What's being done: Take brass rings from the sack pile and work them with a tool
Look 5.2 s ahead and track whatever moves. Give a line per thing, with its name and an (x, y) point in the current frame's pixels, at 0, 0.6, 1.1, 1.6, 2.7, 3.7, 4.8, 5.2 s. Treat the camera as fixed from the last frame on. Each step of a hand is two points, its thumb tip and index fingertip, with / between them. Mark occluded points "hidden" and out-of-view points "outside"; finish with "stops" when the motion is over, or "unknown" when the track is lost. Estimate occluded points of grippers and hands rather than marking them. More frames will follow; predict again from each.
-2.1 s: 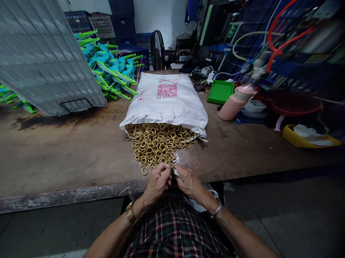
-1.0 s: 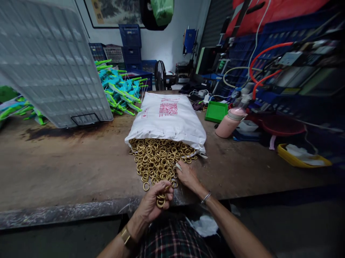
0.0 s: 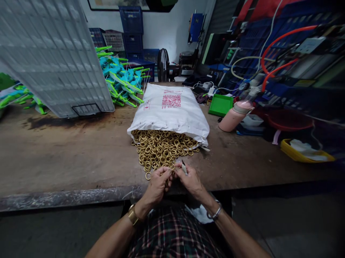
small trimming knife: (184, 168) (182, 166) (183, 166) (175, 174) (178, 171) (185, 178) (180, 173) (173, 181)
brass ring: (172, 169) (174, 172) (173, 172) (171, 174) (157, 207) hidden hidden hidden
left hand: (173, 169)/(172, 175) (175, 174)/(175, 177) (173, 173)/(173, 179) (173, 172)/(171, 178) (160, 201)/(159, 196) (174, 180)/(173, 180) (171, 180)/(170, 183) (168, 178)/(168, 182)
right hand: (174, 169)/(174, 170) (175, 167)/(176, 173) (175, 167)/(175, 174) (179, 178)/(175, 180) (176, 173)/(175, 172) (179, 176)/(178, 177) (174, 174)/(172, 179) (175, 185)/(170, 184)

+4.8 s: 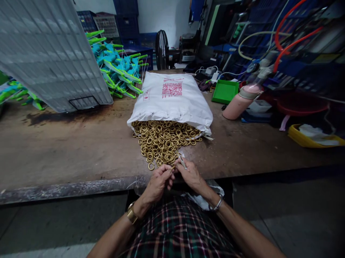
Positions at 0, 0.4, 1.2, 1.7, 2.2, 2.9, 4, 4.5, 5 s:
small trimming knife: (183, 163) (176, 170) (175, 172) (180, 164) (165, 151) (174, 154) (175, 156) (174, 165) (173, 167)
brass ring: (174, 168) (171, 169) (171, 170) (177, 178) (155, 172) hidden hidden hidden hidden
brass ring: hidden hidden hidden hidden hidden (164, 155) (167, 164) stops
left hand: (173, 169)/(173, 173) (171, 168)/(170, 172) (171, 170)/(170, 175) (174, 177)/(176, 184) (155, 166)/(159, 168) (161, 156)/(162, 155) (166, 162)/(166, 169) stops
right hand: (176, 164)/(175, 168) (178, 174)/(173, 173) (179, 177)/(173, 174) (181, 167)/(176, 165) (165, 154)/(163, 150) (168, 153)/(168, 158) (168, 157)/(170, 163) (175, 168)/(172, 170) (177, 170)/(171, 170)

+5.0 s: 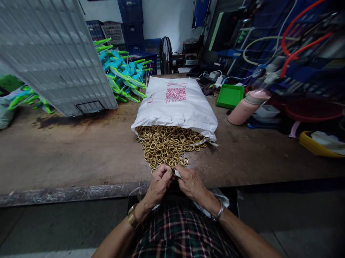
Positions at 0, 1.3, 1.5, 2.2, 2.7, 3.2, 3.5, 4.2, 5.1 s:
small trimming knife: (177, 173) (189, 159) (188, 159) (185, 163) (183, 165) (180, 171) (177, 172) (186, 156) (180, 164)
brass ring: (172, 171) (164, 186) (165, 187) hidden hidden hidden hidden hidden hidden
brass ring: hidden hidden hidden (174, 165) (174, 168) (175, 170) (172, 171) (163, 185) hidden
left hand: (172, 170)/(171, 175) (168, 170)/(172, 173) (169, 171)/(172, 173) (175, 165)/(176, 170) (174, 168)/(176, 173) (172, 168)/(172, 175) (172, 169)/(172, 175) (168, 169)/(171, 176) (171, 164)/(171, 167)
right hand: (181, 177)/(175, 177) (187, 161)/(184, 157) (187, 161)/(184, 158) (176, 163)/(175, 166) (176, 164)/(178, 171) (178, 171)/(177, 175) (180, 175)/(176, 175) (184, 155)/(183, 158) (174, 162)/(174, 165)

